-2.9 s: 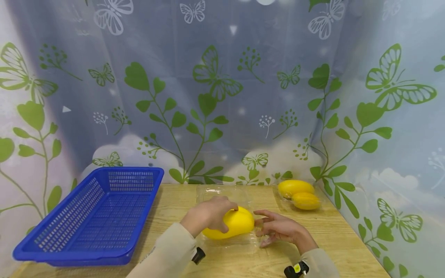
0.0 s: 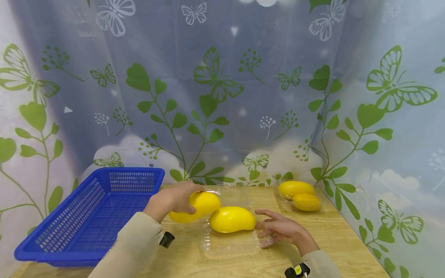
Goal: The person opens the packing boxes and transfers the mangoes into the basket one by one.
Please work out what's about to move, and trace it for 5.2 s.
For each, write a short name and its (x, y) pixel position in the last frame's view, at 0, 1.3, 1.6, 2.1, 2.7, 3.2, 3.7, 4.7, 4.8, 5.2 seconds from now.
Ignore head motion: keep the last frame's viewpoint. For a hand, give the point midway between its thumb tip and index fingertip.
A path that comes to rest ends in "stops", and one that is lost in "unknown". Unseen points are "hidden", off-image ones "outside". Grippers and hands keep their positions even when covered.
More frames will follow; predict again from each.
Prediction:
yellow mango: (196, 208) (185, 205) (182, 203) (178, 202) (174, 200) (170, 198) (163, 196) (151, 193) (149, 193) (143, 192)
left hand: (201, 199) (191, 198) (189, 197) (186, 195) (181, 193) (178, 191) (171, 189) (160, 186) (158, 186) (152, 185)

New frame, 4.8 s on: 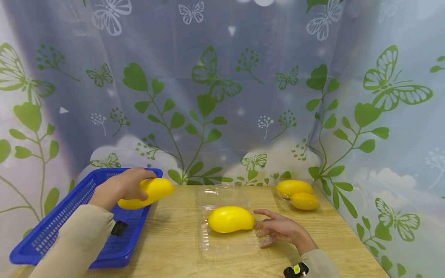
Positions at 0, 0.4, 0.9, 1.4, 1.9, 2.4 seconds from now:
yellow mango: (147, 194) (141, 193) (134, 192) (131, 192) (125, 192) (121, 192)
left hand: (156, 186) (150, 185) (144, 185) (140, 185) (135, 183) (130, 184)

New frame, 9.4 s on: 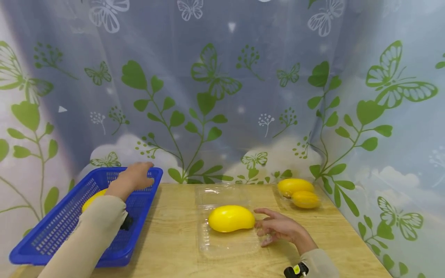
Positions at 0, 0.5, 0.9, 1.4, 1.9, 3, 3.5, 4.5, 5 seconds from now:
left hand: (157, 171) (184, 177) (202, 184) (214, 189) (223, 194) (230, 207) (232, 211) (243, 216) (243, 216)

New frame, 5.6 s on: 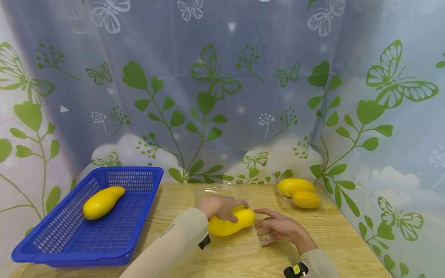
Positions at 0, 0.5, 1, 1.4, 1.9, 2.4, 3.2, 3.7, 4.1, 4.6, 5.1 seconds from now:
yellow mango: (232, 222) (228, 219) (226, 216) (226, 215) (223, 212) (219, 211) (215, 210) (211, 207) (208, 204) (204, 201) (201, 199)
left hand: (242, 212) (239, 208) (236, 205) (236, 203) (234, 201) (229, 199) (225, 197) (222, 194) (219, 190) (216, 189) (213, 187)

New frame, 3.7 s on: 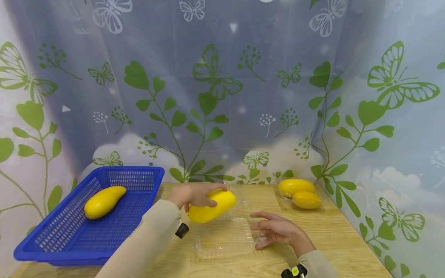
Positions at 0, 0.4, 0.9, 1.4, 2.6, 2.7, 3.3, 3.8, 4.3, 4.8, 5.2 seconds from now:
yellow mango: (212, 207) (209, 204) (205, 201) (202, 199) (194, 197) (193, 197) (189, 199) (184, 198) (180, 197) (176, 196) (170, 194)
left hand: (223, 194) (220, 190) (217, 188) (214, 187) (205, 184) (205, 185) (201, 185) (196, 184) (192, 183) (189, 183) (184, 181)

